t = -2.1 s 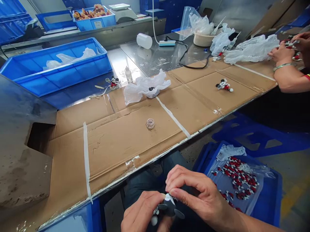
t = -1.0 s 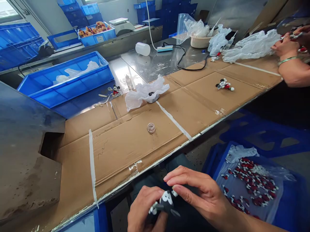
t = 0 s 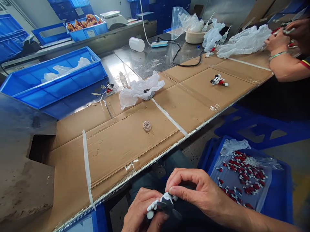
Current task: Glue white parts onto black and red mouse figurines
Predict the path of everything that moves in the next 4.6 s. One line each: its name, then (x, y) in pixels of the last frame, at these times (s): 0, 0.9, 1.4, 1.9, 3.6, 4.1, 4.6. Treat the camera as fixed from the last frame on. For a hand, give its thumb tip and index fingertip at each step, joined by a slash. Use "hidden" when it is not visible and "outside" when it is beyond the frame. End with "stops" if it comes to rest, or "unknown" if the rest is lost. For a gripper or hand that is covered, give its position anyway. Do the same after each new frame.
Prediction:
black, red and white mouse figurine: (165, 204) (141, 197) (110, 229) (109, 227) (120, 215) (118, 221) (121, 219)
left hand: (166, 211)/(164, 203) (141, 205)/(131, 189) (118, 227)/(103, 213) (109, 231)/(113, 216) (125, 226)/(121, 200) (118, 225)/(108, 226) (122, 224)/(120, 222)
right hand: (167, 187)/(171, 196) (151, 202)/(150, 193) outside (118, 210)/(111, 214) (128, 211)/(119, 211) (128, 205)/(127, 209) (128, 210)/(129, 220)

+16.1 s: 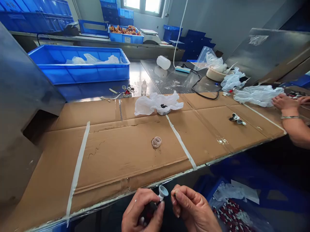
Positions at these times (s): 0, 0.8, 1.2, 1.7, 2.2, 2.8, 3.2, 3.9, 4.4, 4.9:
black, red and white mouse figurine: hidden (156, 223) (158, 225) (157, 225) (156, 216) (152, 204) (133, 181) (130, 180) stops
thin glue applicator stick: hidden hidden hidden hidden hidden hidden (175, 147) (165, 141) (170, 142) (171, 141)
right hand: (176, 192)/(174, 202) (166, 204)/(165, 218) (167, 207)/(167, 223) (166, 201)/(165, 214) (168, 194)/(171, 210) (167, 202)/(164, 213) (173, 147)/(173, 148) (165, 140)/(169, 138) (170, 141)/(173, 139) (169, 140)/(172, 139)

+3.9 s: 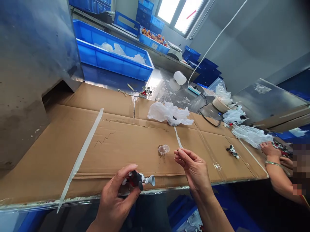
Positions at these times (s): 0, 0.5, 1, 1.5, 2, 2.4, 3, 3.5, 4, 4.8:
black, red and white mouse figurine: (136, 180) (135, 180) (136, 180) (136, 181) (137, 181) (136, 180) (135, 181) (137, 183) (158, 222) outside
thin glue applicator stick: (176, 151) (178, 154) (180, 153) (168, 150) (165, 147) (163, 147) (163, 147) (178, 157) hidden hidden
left hand: (138, 185)/(136, 168) (138, 184)/(136, 167) (138, 184)/(136, 167) (138, 184)/(137, 168) (140, 184)/(138, 169) (140, 185)/(137, 170) (142, 184)/(138, 170) (139, 187)/(138, 174) (158, 226)/(157, 214) outside/(163, 227)
right hand: (178, 150)/(178, 149) (180, 153)/(180, 151) (180, 152)/(180, 152) (170, 148)/(169, 149) (167, 146)/(165, 148) (167, 146)/(165, 149) (166, 147)/(165, 149) (178, 156)/(178, 162) (171, 207)/(170, 215) (172, 219)/outside

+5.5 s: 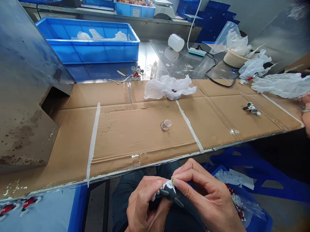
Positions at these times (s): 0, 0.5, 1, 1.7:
black, red and white mouse figurine: (167, 191) (170, 194) (169, 193) (174, 201)
left hand: (175, 194)/(167, 184) (175, 194)/(169, 188) (175, 194)/(168, 187) (177, 199)/(175, 195)
right hand: (176, 178)/(175, 190) (175, 181)/(177, 195) (183, 178)/(178, 181) (179, 184)/(181, 197)

